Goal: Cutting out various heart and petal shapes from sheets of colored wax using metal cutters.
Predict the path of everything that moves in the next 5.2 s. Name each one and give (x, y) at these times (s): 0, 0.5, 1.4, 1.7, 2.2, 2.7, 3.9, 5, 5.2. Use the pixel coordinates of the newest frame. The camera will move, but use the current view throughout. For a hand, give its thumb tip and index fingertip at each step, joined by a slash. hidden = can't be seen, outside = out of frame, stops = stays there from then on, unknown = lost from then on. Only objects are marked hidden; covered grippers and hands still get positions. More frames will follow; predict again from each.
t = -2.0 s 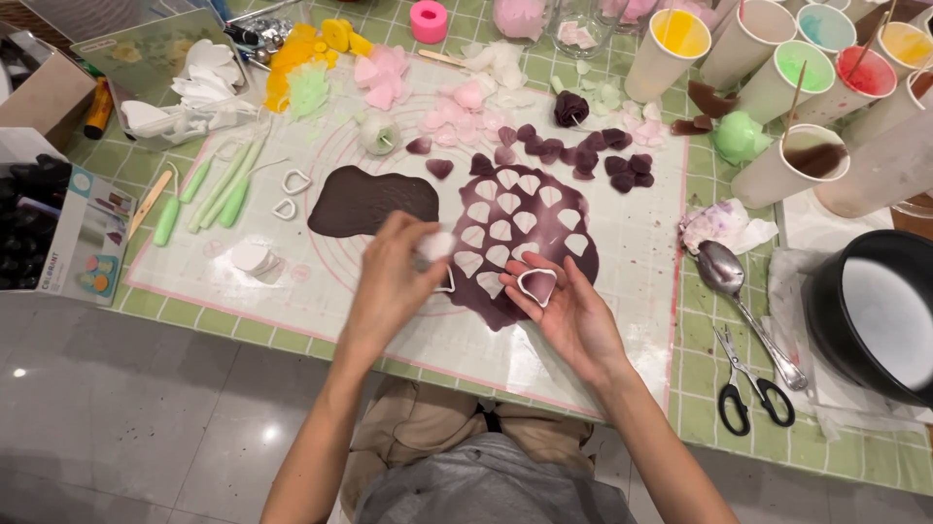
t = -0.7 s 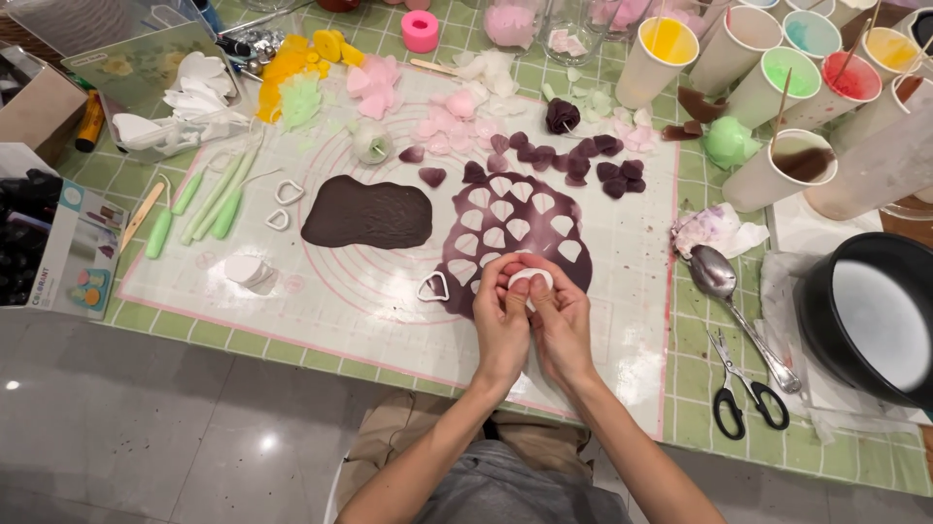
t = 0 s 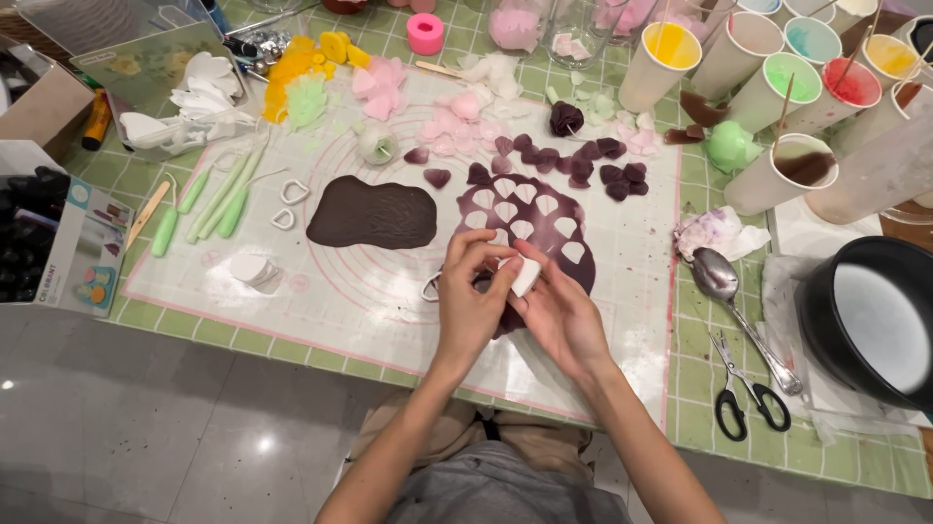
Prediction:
white petal mold top press: (525, 277) (373, 274) (391, 253) stops
white petal mold base: (513, 271) (528, 283) (541, 295) (550, 282) (608, 273) (658, 300) (596, 269) stops
large white petal cutter: (433, 288) (433, 288) (433, 288) (433, 288) (433, 288) (464, 279) (555, 258) stops
purple wax petal: hidden (529, 281) (535, 301) (503, 248) (454, 167) stops
left hand: (516, 260)/(512, 250) (404, 261)/(391, 245) (521, 293)/(533, 286) (507, 254)/(514, 259) (426, 193)/(430, 184) (473, 311)/(470, 265) (548, 276)/(550, 247) (551, 263)/(547, 247) (556, 264)/(539, 253)
right hand: (554, 261)/(516, 243) (562, 268)/(519, 264) (551, 285)/(532, 282) (574, 269)/(543, 267) (630, 260)/(599, 249) (661, 275)/(648, 285) (559, 279)/(561, 243) (554, 275)/(557, 256) (560, 279)/(558, 256)

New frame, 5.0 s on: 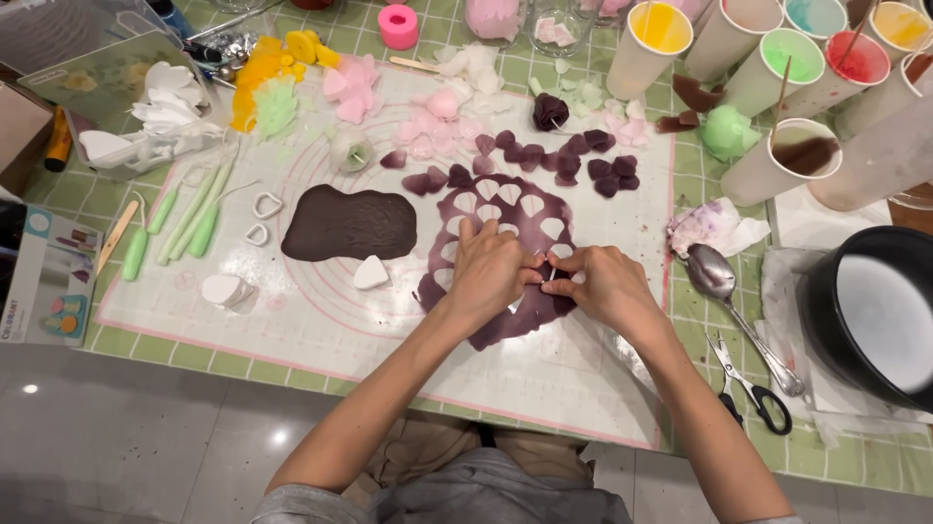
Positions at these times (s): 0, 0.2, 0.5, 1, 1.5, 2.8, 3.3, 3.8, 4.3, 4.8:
white petal mold base: (579, 277) (584, 278) (618, 291) (625, 299) (620, 304) (587, 316) (591, 299) (564, 309) (565, 317) (563, 321)
large white petal cutter: (547, 269) (549, 272) (552, 276) (550, 278) (547, 280) (530, 282) (450, 286) (421, 299) (390, 312) (390, 312)
left hand: (541, 279)/(536, 262) (547, 279)/(529, 269) (549, 279)/(540, 260) (542, 288)/(537, 279) (547, 290)/(549, 269) (531, 278)/(530, 266) (440, 282)/(466, 260) (488, 302)/(486, 285) (518, 315)/(513, 306) (519, 319)/(516, 310)
right hand: (546, 291)/(548, 269) (551, 295)/(549, 270) (577, 302)/(581, 251) (586, 300)/(584, 264) (579, 305)/(578, 267) (539, 304)/(535, 270) (554, 286)/(545, 288) (541, 285)/(530, 285) (547, 295)/(539, 293) (545, 299)/(536, 302)

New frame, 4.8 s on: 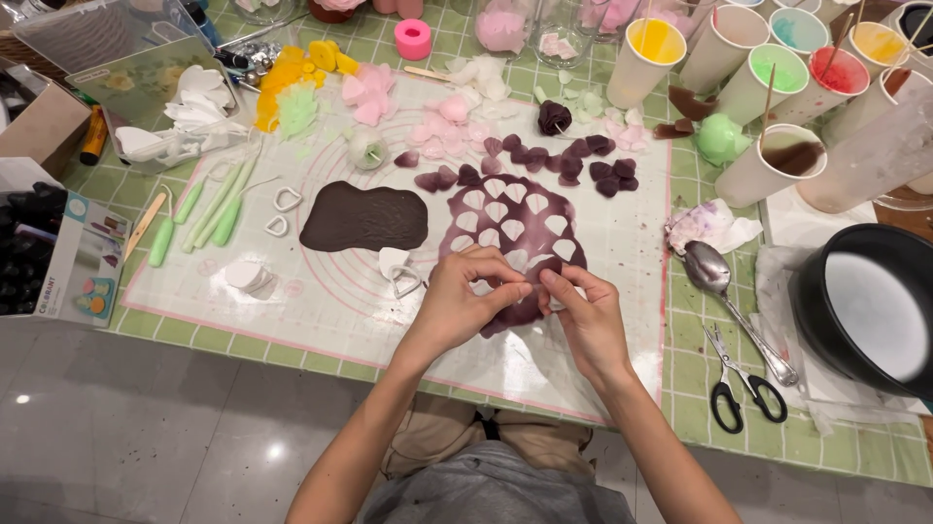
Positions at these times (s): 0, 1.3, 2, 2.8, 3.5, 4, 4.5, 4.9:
white petal mold top press: (392, 262) (392, 262) (392, 262) (392, 262) (392, 262) (392, 262) (386, 264) (496, 271)
white petal mold base: (566, 298) (597, 295) (572, 288) (550, 272) (545, 275) (536, 274) (518, 276) (522, 280)
purple wax petal: (542, 271) (592, 259) (565, 245) (551, 272) (544, 276) (536, 272) (518, 275) (526, 277)
left hand: (525, 294)/(522, 286) (482, 219)/(484, 217) (554, 236)/(554, 234) (549, 264)/(541, 268) (541, 267)/(531, 260) (483, 246)/(480, 235) (394, 267)/(383, 253) (502, 265)/(516, 236)
right hand: (549, 278)/(540, 282) (596, 266)/(582, 270) (571, 257)/(559, 266) (573, 265)/(544, 243) (565, 268)/(541, 252) (561, 266)/(533, 253) (544, 267)/(514, 258) (548, 270)/(530, 268)

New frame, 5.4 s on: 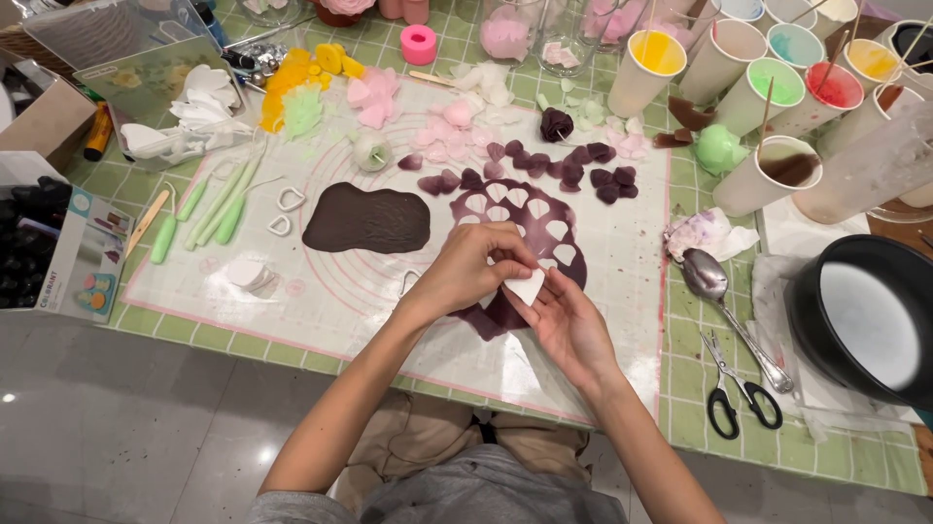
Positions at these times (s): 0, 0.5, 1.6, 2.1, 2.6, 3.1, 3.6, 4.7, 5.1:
white petal mold top press: (526, 285) (538, 278) (526, 275) (519, 274) (379, 270) (395, 264) stops
white petal mold base: (526, 291) (538, 284) (524, 281) (513, 279) (531, 281) (550, 285) (590, 276) (650, 289) (620, 299)
large white petal cutter: (411, 282) (411, 282) (411, 282) (411, 282) (411, 282) (411, 282) (411, 282) (482, 273) (571, 281)
purple wax petal: hidden hidden hidden hidden (532, 279) (540, 284) (466, 182) (455, 178) (455, 178)
left hand: (531, 273)/(533, 266) (538, 270)/(535, 239) (517, 275)/(523, 261) (508, 260)/(502, 255) (400, 261)/(384, 244) (524, 283)/(521, 277) (457, 176)/(451, 180) (497, 299)/(501, 258) (563, 301)/(554, 269)
right hand: (556, 272)/(534, 270) (550, 276)/(535, 255) (529, 275)/(523, 261) (538, 271)/(516, 251) (556, 273)/(522, 264) (562, 281)/(545, 271) (605, 271)/(589, 253) (625, 275)/(619, 273) (586, 297)/(585, 272)

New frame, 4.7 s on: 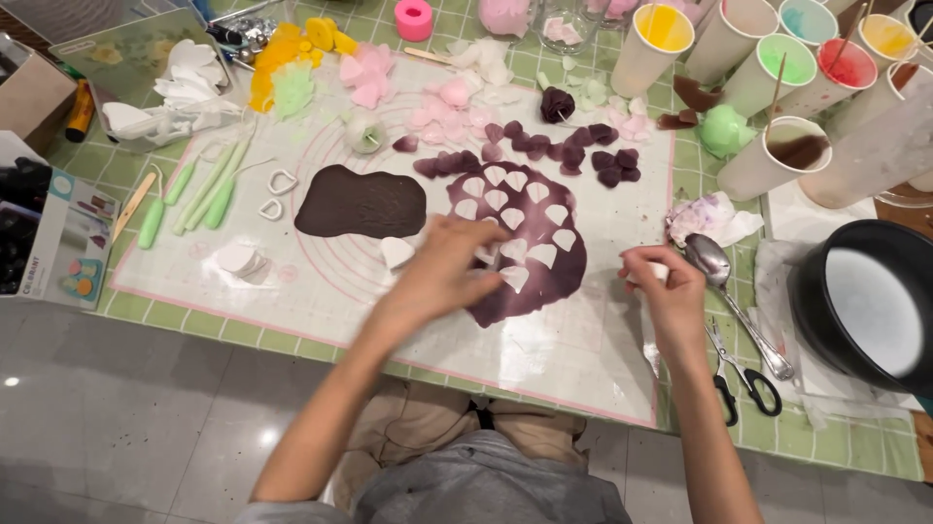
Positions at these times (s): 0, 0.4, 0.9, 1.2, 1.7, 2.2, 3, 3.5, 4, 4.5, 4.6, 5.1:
white petal mold base: (656, 272) (626, 283) (617, 278) (616, 269) (613, 269) (626, 269) (614, 272) (618, 272) (611, 274) (609, 277) (610, 276) (608, 284)
large white petal cutter: (485, 256) (575, 264) (573, 262) (572, 258) (572, 253) (576, 255) (582, 264) (578, 263) (576, 262) (572, 263) (572, 263) (572, 271)
left hand: (500, 282)/(504, 241) (567, 285)/(557, 252) (573, 276)/(558, 256) (571, 273)/(555, 257) (576, 270)/(557, 257) (574, 268)/(556, 250) (569, 274)/(588, 251) (570, 285)/(582, 259) (565, 285)/(568, 269) (562, 286)/(571, 262) (560, 288)/(571, 261) (558, 283)/(554, 266)
right hand: (631, 258)/(624, 257) (591, 280)/(590, 255) (590, 275)/(586, 260) (583, 272)/(584, 257) (582, 270)/(584, 260) (592, 274)/(593, 237) (577, 288)/(590, 259) (577, 288)/(588, 253) (579, 278)/(581, 273) (579, 278)/(579, 280) (578, 279)/(579, 279) (574, 288)/(576, 287)

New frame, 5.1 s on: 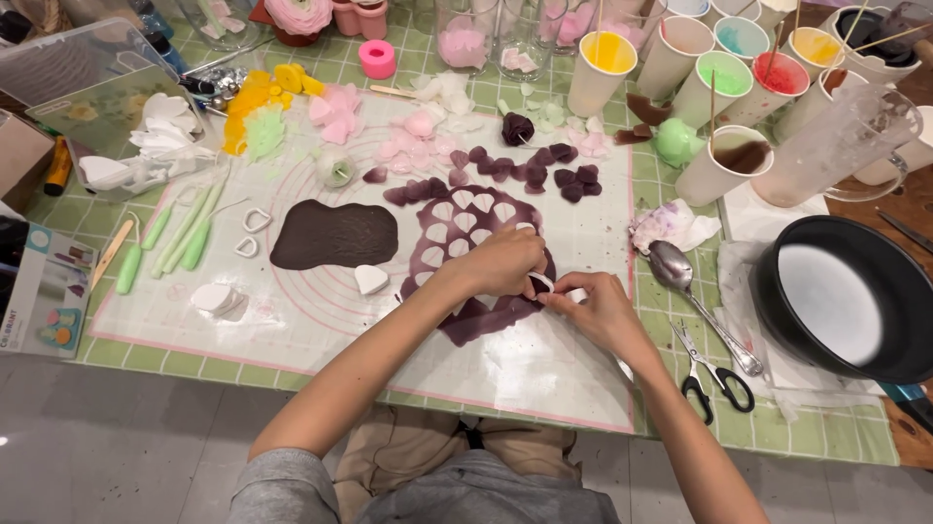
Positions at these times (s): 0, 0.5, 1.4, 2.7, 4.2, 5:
white petal mold base: (576, 295) (577, 302) (587, 288) (542, 290) (504, 284) (497, 282)
large white petal cutter: (541, 285) (539, 287) (545, 260) (402, 296) (383, 293) (383, 293)
purple wax petal: hidden hidden (544, 259) (506, 263) (503, 283) (492, 284)
left hand: (530, 299)/(525, 283) (532, 307)/(540, 284) (546, 262)/(551, 255) (395, 301)/(412, 282) (494, 276)/(485, 276) (486, 269)/(475, 261)
right hand: (544, 302)/(547, 300) (544, 306)/(546, 297) (547, 284)/(554, 236) (524, 275)/(515, 281) (524, 262)/(494, 268) (503, 273)/(480, 268)

